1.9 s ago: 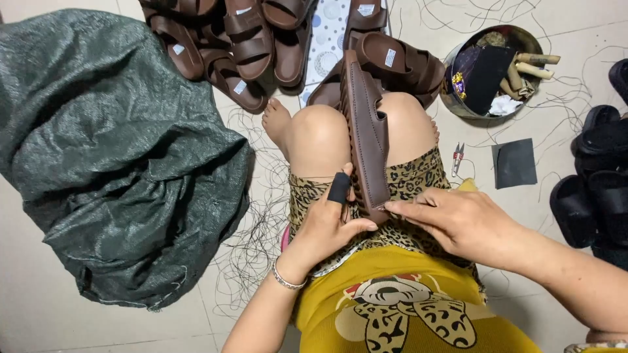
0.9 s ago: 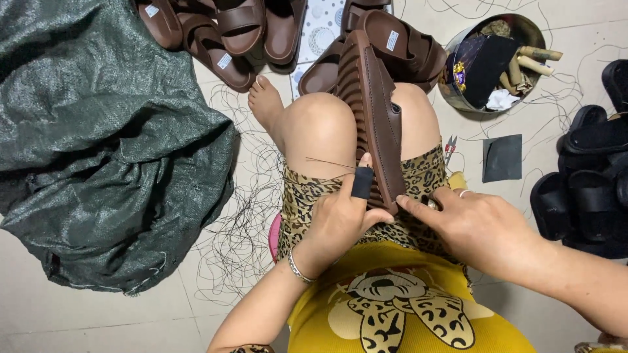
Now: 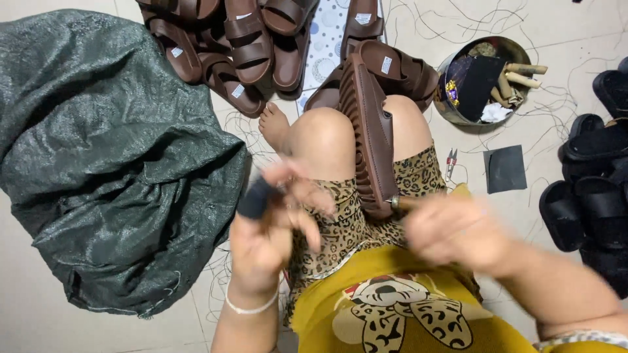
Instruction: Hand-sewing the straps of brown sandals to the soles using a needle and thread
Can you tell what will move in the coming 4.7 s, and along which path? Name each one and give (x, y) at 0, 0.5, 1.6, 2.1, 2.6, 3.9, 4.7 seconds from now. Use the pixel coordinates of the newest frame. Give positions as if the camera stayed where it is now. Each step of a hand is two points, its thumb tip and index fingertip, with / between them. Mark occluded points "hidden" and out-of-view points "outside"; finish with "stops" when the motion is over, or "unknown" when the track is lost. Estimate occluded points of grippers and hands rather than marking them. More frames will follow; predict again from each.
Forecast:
wooden-handled sewing awl: (405, 203) (406, 201) hidden hidden hidden (400, 190) (460, 227)
dark sewing thread: hidden hidden (485, 173) (441, 216) hidden (355, 198) (334, 194)
left hand: (298, 232)/(296, 167) (245, 294)/(248, 303) (226, 215)/(219, 199) (203, 216)/(196, 208) (252, 193)/(229, 167) (357, 216)/(356, 202) (330, 201)/(319, 176)
right hand: (423, 247)/(429, 252) (387, 153)/(375, 130) (465, 198)/(470, 214) (517, 229)/(515, 233) (520, 184)/(509, 155) (398, 203)/(386, 179) (439, 251)/(454, 254)

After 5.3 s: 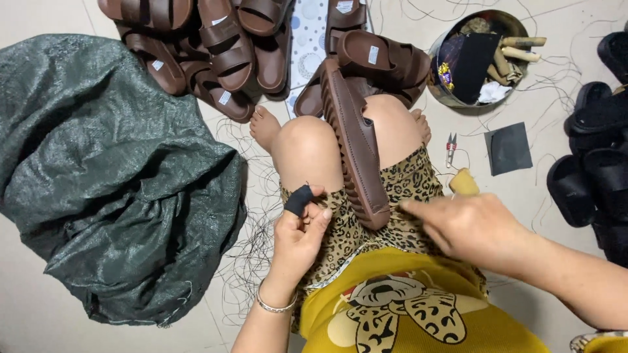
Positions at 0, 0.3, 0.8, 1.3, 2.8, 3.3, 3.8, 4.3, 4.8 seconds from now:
wooden-handled sewing awl: (508, 193) (527, 175) (435, 203) hidden hidden (387, 203) (393, 200) (434, 198) hidden
dark sewing thread: (336, 205) (357, 197) (396, 183) (440, 166) hidden (359, 193) (364, 193) (396, 196) (390, 189)
left hand: (329, 214)/(323, 193) (271, 199)/(273, 193) (368, 253)/(357, 260) (361, 250)/(342, 266) (376, 217)/(356, 162) (343, 222)/(345, 212) (345, 215)/(347, 202) (331, 208)/(316, 177) (331, 212)/(323, 187)
right hand: (424, 228)/(411, 216) (509, 158)/(497, 169) (414, 205)/(405, 171) (414, 174)/(415, 201) (380, 203)/(384, 196) (385, 208)/(379, 189) (389, 206)/(387, 187) (419, 213)/(417, 210) (409, 197)/(399, 177)

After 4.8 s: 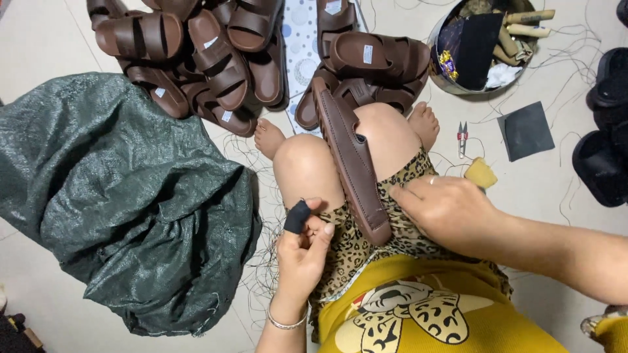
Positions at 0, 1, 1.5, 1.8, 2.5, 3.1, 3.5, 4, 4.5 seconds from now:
wooden-handled sewing awl: hidden hidden hidden hidden (414, 201) (401, 204) (392, 206) (385, 202) (455, 202)
dark sewing thread: (382, 206) hidden hidden (425, 196) (408, 162) (408, 162) (408, 162) (409, 160) (401, 207)
left hand: (330, 227)/(320, 203) (237, 227)/(232, 219) (370, 260)/(371, 239) (366, 239)/(350, 259) (368, 249)/(331, 186) (386, 229)/(339, 183) (380, 244)/(335, 179) (341, 241)/(337, 224) (339, 220)/(329, 198)
right hand: (409, 204)/(395, 184) (488, 142)/(491, 126) (406, 226)/(393, 201) (401, 208)/(398, 228) (419, 223)/(383, 208) (366, 219)/(370, 206) (385, 213)/(379, 195) (392, 209)/(377, 191) (470, 211)/(432, 188)

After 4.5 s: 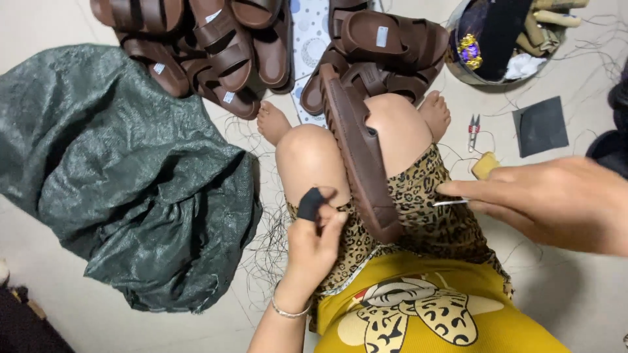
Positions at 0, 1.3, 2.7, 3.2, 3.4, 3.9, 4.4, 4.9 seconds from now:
wooden-handled sewing awl: (461, 202) hidden (420, 199) (393, 199) (388, 202) (442, 208) (507, 146) (436, 205)
dark sewing thread: (406, 206) (397, 212) (420, 151) (419, 151) (419, 152) (419, 161) (416, 156) (414, 151)
left hand: (342, 216)/(333, 194) (373, 252)/(373, 221) (377, 230)/(352, 172) (340, 236)/(340, 214) (349, 216)/(353, 213) (329, 216)/(317, 190) (269, 213)/(269, 202) (379, 263)/(374, 260)
right hand: (477, 211)/(439, 187) (415, 215)/(409, 204) (434, 215)/(391, 192) (389, 205)/(371, 179) (388, 207)/(370, 181) (420, 234)/(421, 236) (495, 126)/(501, 126) (418, 215)/(401, 181)

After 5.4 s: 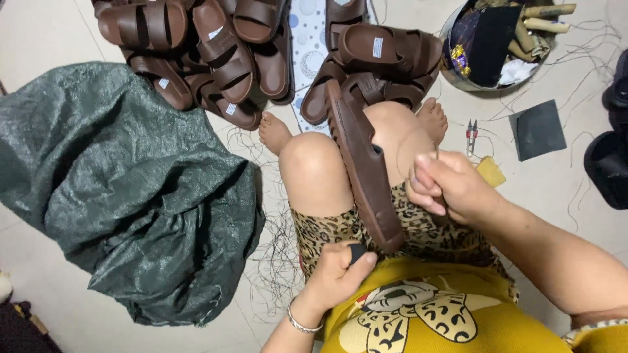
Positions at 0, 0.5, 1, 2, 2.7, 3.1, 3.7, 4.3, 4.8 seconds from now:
brown sandal: (364, 167) (349, 145) (374, 199) (382, 197) (379, 193) (382, 198) (380, 198) (378, 200) (380, 207)
wooden-handled sewing awl: hidden hidden hidden (430, 240) (408, 237) (404, 240) (399, 241) (398, 245) (452, 237)
dark sewing thread: (405, 152) hidden hidden hidden hidden hidden hidden hidden (416, 239)
left hand: (369, 256)/(351, 275) (263, 226)/(258, 211) (354, 245)/(353, 228) (385, 265)/(364, 201) (390, 258)/(365, 196) (353, 272)/(355, 264) (356, 282)/(357, 276) (355, 286)/(355, 284) (360, 255)/(352, 232)
right hand: (419, 167)/(437, 195) (361, 216)/(363, 150) (391, 276)/(388, 210) (440, 266)/(404, 243) (410, 249)/(393, 233) (406, 246)/(392, 225) (411, 250)/(393, 225) (399, 249)/(387, 228) (472, 252)/(435, 225)

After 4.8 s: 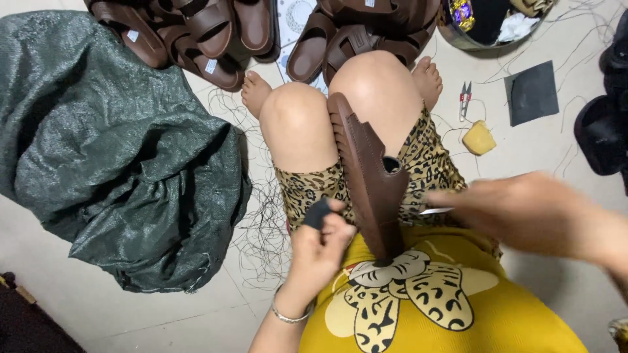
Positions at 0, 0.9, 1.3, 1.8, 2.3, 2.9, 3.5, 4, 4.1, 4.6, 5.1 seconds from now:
brown sandal: (370, 178) (359, 166) (359, 172) (355, 177) (361, 187) (367, 184) (367, 184) (369, 181) (369, 180) (367, 171) (370, 179)
wooden-handled sewing awl: (446, 209) (447, 210) (434, 210) (421, 211) hidden hidden (488, 137) (418, 206) (417, 205) (400, 212) (383, 219)
dark sewing thread: (408, 212) (394, 213) (393, 222) (381, 217) (383, 202) (394, 165) (411, 109) hidden hidden hidden hidden
left hand: (348, 229)/(340, 205) (395, 225)/(340, 159) (389, 227)/(337, 165) (387, 229)/(334, 169) (379, 249)/(339, 188) (320, 213)/(330, 199) (227, 179)/(220, 171) (373, 248)/(341, 168) (374, 248)/(342, 167) (378, 240)/(339, 168) (356, 233)/(358, 222)
right hand: (467, 224)/(429, 196) (418, 222)/(415, 214) (420, 236)/(417, 222) (405, 220)/(399, 202) (480, 126)/(482, 125) (431, 254)/(438, 250) (475, 147)/(476, 105) (420, 243)/(382, 209) (420, 241)/(383, 209) (387, 219)/(388, 204) (409, 232)/(385, 204)

